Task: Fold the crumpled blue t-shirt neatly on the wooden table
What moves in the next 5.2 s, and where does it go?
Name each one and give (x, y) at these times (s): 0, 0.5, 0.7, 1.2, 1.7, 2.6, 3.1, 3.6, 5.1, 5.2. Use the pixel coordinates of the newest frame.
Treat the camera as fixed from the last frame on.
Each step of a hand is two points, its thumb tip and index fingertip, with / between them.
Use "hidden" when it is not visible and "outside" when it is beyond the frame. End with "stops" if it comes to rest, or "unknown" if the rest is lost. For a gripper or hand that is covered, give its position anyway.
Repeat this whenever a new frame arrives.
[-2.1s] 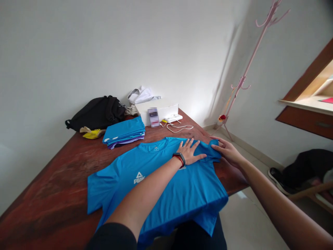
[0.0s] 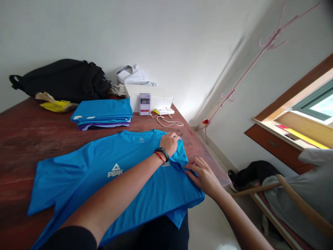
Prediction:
blue t-shirt with chest logos: (133, 184) (133, 183) (134, 182) (135, 182) (135, 181) (139, 180) stops
left hand: (177, 141)/(181, 141) (189, 159)/(187, 147) (189, 160)/(187, 146) (189, 157)/(184, 141) (188, 154)/(183, 142) (178, 147)/(175, 136) (189, 158)/(183, 142) (212, 194)/(205, 167) (212, 209)/(213, 186) (212, 209)/(213, 186)
right hand: (186, 171)/(183, 170) (192, 171)/(192, 170) (195, 171)/(192, 170) (194, 174)/(193, 171) (192, 186)/(187, 170) (174, 148)/(173, 139) (179, 141)/(177, 137) (178, 138)/(181, 140) (166, 155)/(164, 143) (166, 155)/(164, 143)

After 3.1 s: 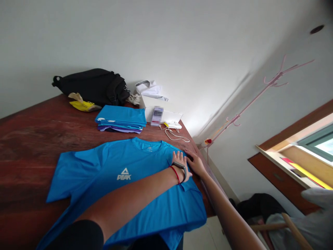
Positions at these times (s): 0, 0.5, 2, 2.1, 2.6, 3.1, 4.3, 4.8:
left hand: (193, 175)/(188, 158) (214, 217)/(208, 187) (214, 235)/(215, 209) (214, 235)/(215, 209) (209, 232)/(214, 210) (211, 232)/(214, 209) (211, 233)/(212, 212) (210, 233)/(211, 211)
right hand: (185, 156)/(183, 151) (184, 153)/(186, 155) (171, 168)/(170, 155) (171, 168)/(170, 156) (170, 160)/(169, 150) stops

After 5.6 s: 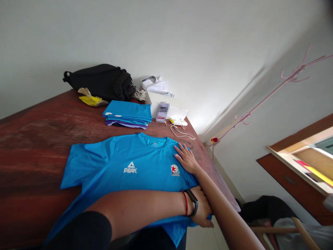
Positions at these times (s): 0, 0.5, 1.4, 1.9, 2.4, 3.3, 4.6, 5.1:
blue t-shirt with chest logos: (147, 183) (147, 182) (147, 182) (144, 188) (134, 195) (136, 193) (137, 190) (139, 191)
left hand: (215, 230)/(217, 209) (214, 229)/(216, 209) (122, 153)/(129, 146) (97, 148)/(94, 142) (90, 148)/(94, 144) (93, 144)/(95, 139) (104, 139)/(113, 129) (110, 144)/(118, 138)

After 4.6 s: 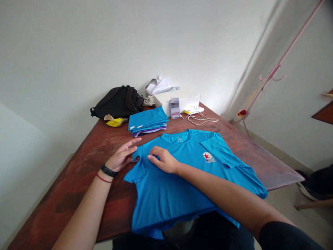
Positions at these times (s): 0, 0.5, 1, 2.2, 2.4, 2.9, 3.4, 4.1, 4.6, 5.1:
left hand: (139, 148)/(141, 139) (145, 151)/(148, 144) (144, 153)/(149, 142) (158, 159)/(161, 148) (157, 159)/(161, 148) (156, 156)/(161, 149) (156, 155)/(162, 151) (154, 154)/(150, 138) (166, 176)/(162, 146) (161, 168)/(162, 146)
right hand: (148, 157)/(148, 159) (148, 162)/(148, 154) (150, 154)/(147, 147) (150, 165)/(135, 162) (150, 166)/(135, 165) (148, 160)/(136, 163) (148, 159)/(136, 163) (150, 159)/(141, 151) (147, 165)/(143, 152) unknown

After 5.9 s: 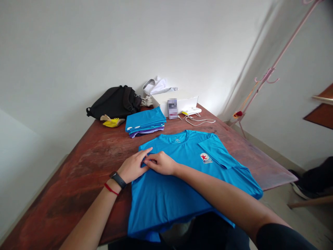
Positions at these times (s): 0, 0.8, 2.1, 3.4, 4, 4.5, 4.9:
left hand: (149, 164)/(153, 149) (145, 157)/(151, 152) (149, 165)/(144, 163) (161, 184)/(160, 181) (150, 155)/(152, 152) (148, 154)/(150, 147) (148, 153)/(149, 147)
right hand: (146, 163)/(146, 167) (148, 160)/(143, 158) (148, 159)/(144, 160) (152, 159)/(152, 153) (154, 159)/(159, 155) (155, 153)/(159, 155) (157, 149)/(159, 148)

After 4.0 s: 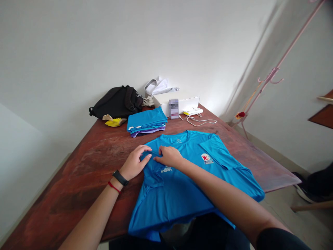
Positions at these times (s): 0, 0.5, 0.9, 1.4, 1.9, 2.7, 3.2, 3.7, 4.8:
left hand: (151, 154)/(152, 151) (149, 153)/(151, 146) (149, 153)/(150, 147) (146, 152)/(147, 145) (157, 187)/(159, 152) (137, 191)/(145, 170) (139, 190)/(147, 187) (139, 197)/(148, 188) (159, 170)/(160, 159)
right hand: (154, 159)/(159, 155) (156, 153)/(160, 154) (158, 149)/(160, 148) (158, 152)/(161, 147) (159, 152)/(161, 148) (157, 156)/(162, 152) (160, 154)/(163, 152) stops

